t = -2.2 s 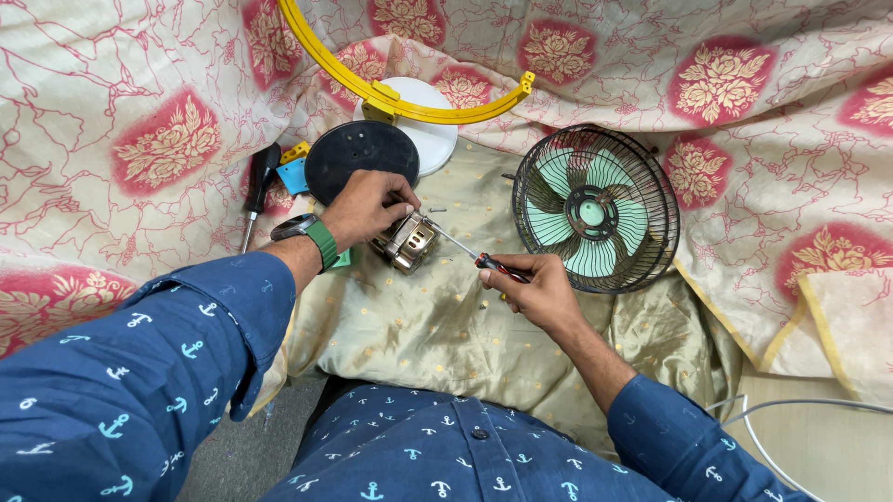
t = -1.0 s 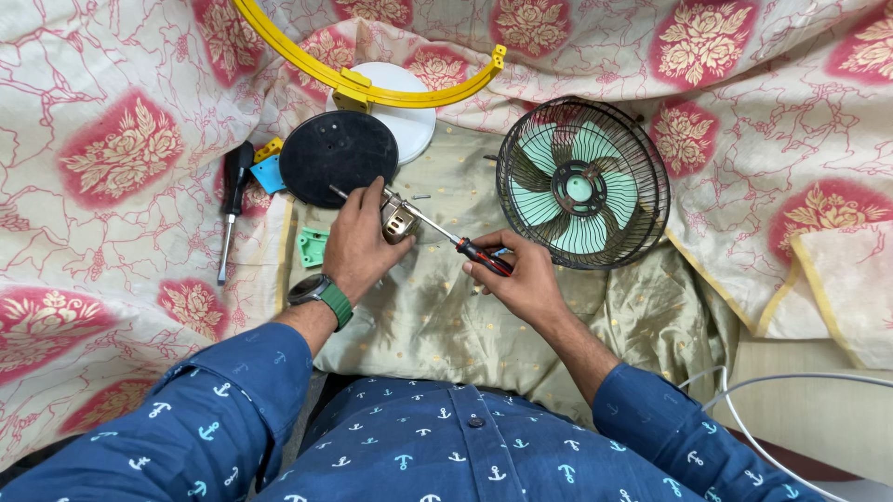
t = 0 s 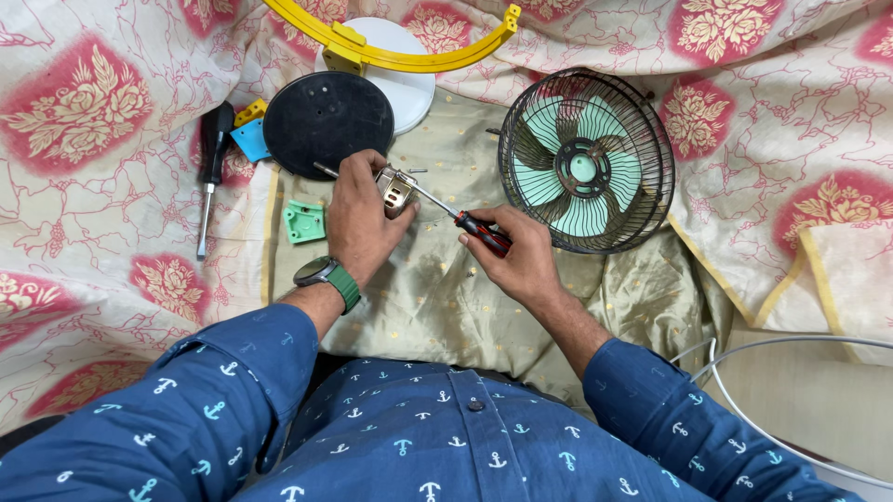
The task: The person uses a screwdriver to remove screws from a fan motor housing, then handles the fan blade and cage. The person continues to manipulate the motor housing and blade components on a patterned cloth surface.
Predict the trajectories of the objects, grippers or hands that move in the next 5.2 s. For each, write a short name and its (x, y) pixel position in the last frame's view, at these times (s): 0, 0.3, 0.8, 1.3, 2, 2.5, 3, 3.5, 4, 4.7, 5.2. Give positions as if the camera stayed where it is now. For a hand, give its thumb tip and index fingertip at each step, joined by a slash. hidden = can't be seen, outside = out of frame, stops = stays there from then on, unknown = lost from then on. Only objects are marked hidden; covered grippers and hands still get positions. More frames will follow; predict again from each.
red and black handled screwdriver: (460, 219) (464, 217) (466, 214) (466, 212) (465, 214) (465, 216) (464, 218) (463, 216) (466, 232) (454, 223) (454, 237)
left hand: (415, 204)/(378, 162) (414, 205)/(386, 163) (414, 208)/(387, 163) (414, 208)/(389, 163) (415, 211)/(388, 165) (414, 211)/(389, 166) (412, 211)/(391, 162) (413, 212)/(390, 163) (419, 221)/(374, 143) (404, 217)/(352, 183) (404, 217)/(369, 161)
right hand: (465, 239)/(473, 218) (469, 236)/(476, 214) (471, 232)/(475, 209) (476, 230)/(479, 213) (475, 228)/(474, 224) (474, 228)/(474, 226) (472, 234)/(476, 212) (470, 231)/(468, 218) (476, 252)/(475, 245) (456, 253)/(460, 233) (461, 267)/(464, 242)

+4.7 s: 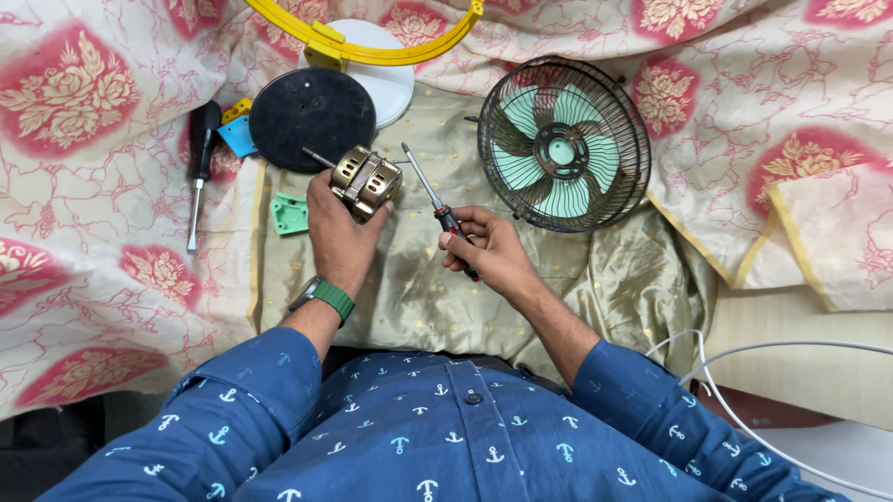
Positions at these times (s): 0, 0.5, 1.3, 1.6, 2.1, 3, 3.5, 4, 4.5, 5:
red and black handled screwdriver: (441, 211) (441, 224) (434, 215) (434, 215) (436, 213) (440, 209) (436, 212) (435, 211) (429, 228) (465, 219)
left hand: (390, 206)/(336, 173) (390, 205)/(351, 150) (391, 192)/(366, 148) (390, 192)/(364, 147) (387, 194)/(369, 147) (393, 200)/(375, 146) (391, 201)/(373, 147) (390, 200)/(372, 148) (385, 202)/(371, 149) (385, 208)/(358, 157)
right hand: (444, 240)/(448, 220) (449, 253)/(451, 229) (441, 242)/(443, 219) (441, 241)/(441, 219) (444, 237)/(448, 209) (445, 227)/(453, 215) (440, 227)/(447, 207) (438, 227)/(445, 209) (435, 248)/(437, 233) (464, 237)/(465, 232)

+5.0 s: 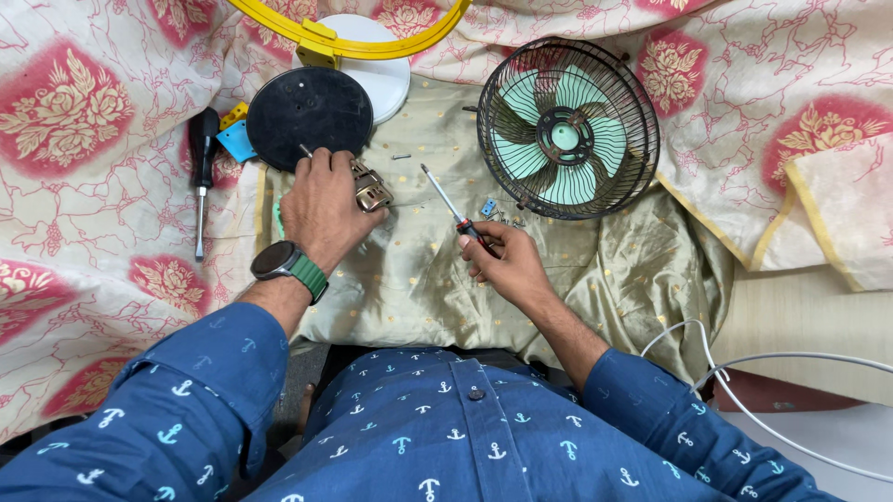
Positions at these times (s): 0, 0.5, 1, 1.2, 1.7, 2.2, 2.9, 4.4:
red and black handled screwdriver: (462, 223) (441, 227) (433, 234) (431, 233) (426, 230) (424, 226) (426, 229) (420, 233)
right hand: (461, 242)/(463, 235) (445, 247)/(446, 233) (437, 251)/(439, 237) (437, 251)/(439, 236) (429, 249)/(433, 233) stops

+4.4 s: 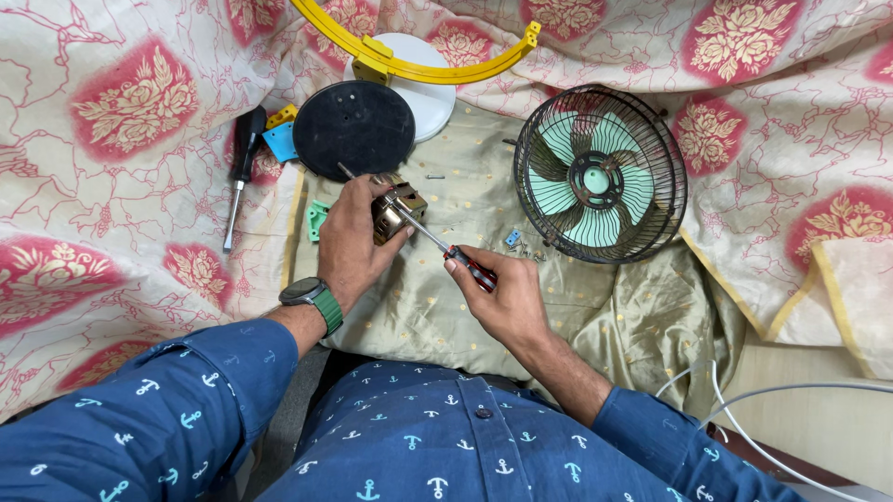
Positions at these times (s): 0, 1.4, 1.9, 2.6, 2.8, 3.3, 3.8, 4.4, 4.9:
metal fan motor: (395, 212) (400, 209) (401, 209) (398, 214) (399, 215) (401, 208) (397, 214) (411, 204) (399, 204)
red and black handled screwdriver: (449, 252) (464, 252) (471, 249) (476, 250) (473, 253) (475, 248) (474, 243) (488, 249) (484, 205)
left hand: (410, 229)/(381, 186) (396, 181)/(372, 171) (395, 182)/(392, 179) (393, 196)/(402, 185) (391, 197)/(403, 184) (386, 186)/(393, 173) (386, 186)/(395, 174) (426, 234)/(399, 171) (420, 231)/(360, 184)
right hand: (452, 267)/(460, 254) (457, 275)/(471, 256) (468, 272)/(478, 253) (481, 267)/(480, 249) (482, 261)/(474, 254) (468, 268)/(479, 245) (473, 262)/(477, 238) (488, 272)/(495, 252) (476, 245)/(491, 211)

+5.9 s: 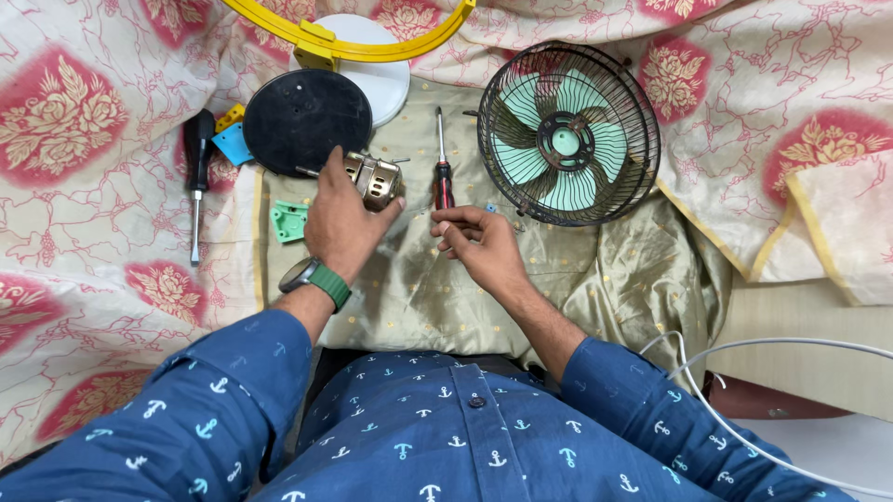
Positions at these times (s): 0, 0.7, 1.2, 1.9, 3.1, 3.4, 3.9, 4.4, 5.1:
metal fan motor: (373, 181) (364, 182) (354, 181) (385, 200) (394, 220) (394, 228) (395, 208) (398, 209) (401, 203)
left hand: (401, 201)/(335, 145) (365, 182)/(362, 166) (316, 175)/(356, 167) (348, 163)/(394, 179) (390, 198)/(391, 228) (382, 200)/(397, 235) (382, 177)/(387, 215) (394, 187)/(379, 194) (345, 218)/(349, 260)
right hand: (445, 228)/(436, 218) (433, 221)/(419, 215) (410, 221)/(401, 193) (426, 238)/(414, 234) (406, 217)/(414, 216) (396, 220)/(394, 208) (410, 206)/(401, 186) (402, 216)/(394, 189) (542, 191)/(511, 219)

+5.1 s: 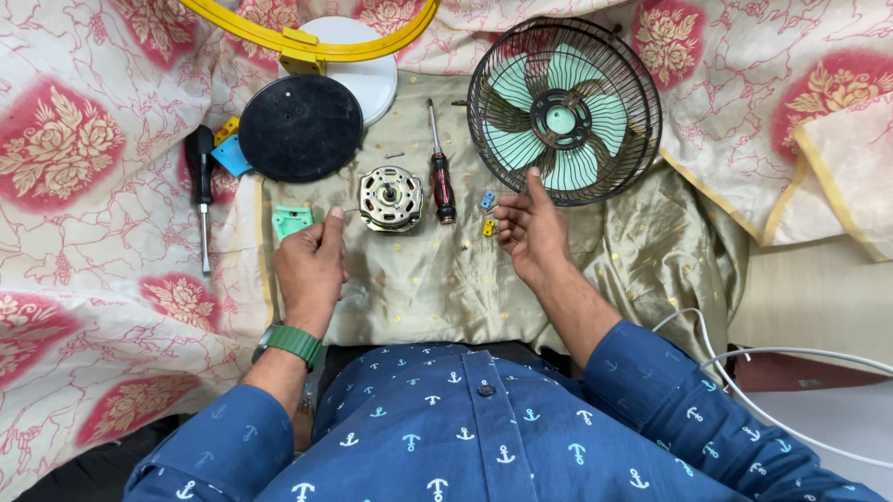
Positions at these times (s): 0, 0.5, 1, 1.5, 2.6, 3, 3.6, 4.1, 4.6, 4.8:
mint green fan blade: (560, 121) (560, 121) (562, 128) (541, 123) (538, 132) (562, 124) (564, 107) (539, 84) (342, 135) (338, 171)
black wire fan cage: (564, 113) (580, 114) (564, 119) (544, 117) (542, 127) (562, 121) (607, 95) (629, 92) (558, 110) (544, 116)
left hand: (336, 214)/(344, 257) (350, 198)/(349, 237) (360, 187)/(364, 205) (363, 194)/(368, 207) (337, 198)/(302, 172) (473, 150)/(467, 146) (519, 168)/(518, 133) (511, 160)/(496, 106) (359, 212)/(326, 178) (360, 245)/(323, 210)
right hand: (536, 173)/(507, 203) (567, 185)/(553, 192) (551, 200)/(540, 199) (540, 191)/(529, 195) (543, 197)/(524, 226) (576, 198)/(540, 210) (603, 198)/(581, 209) (615, 200)/(590, 215) (572, 199)/(546, 211) (566, 196)/(540, 208)

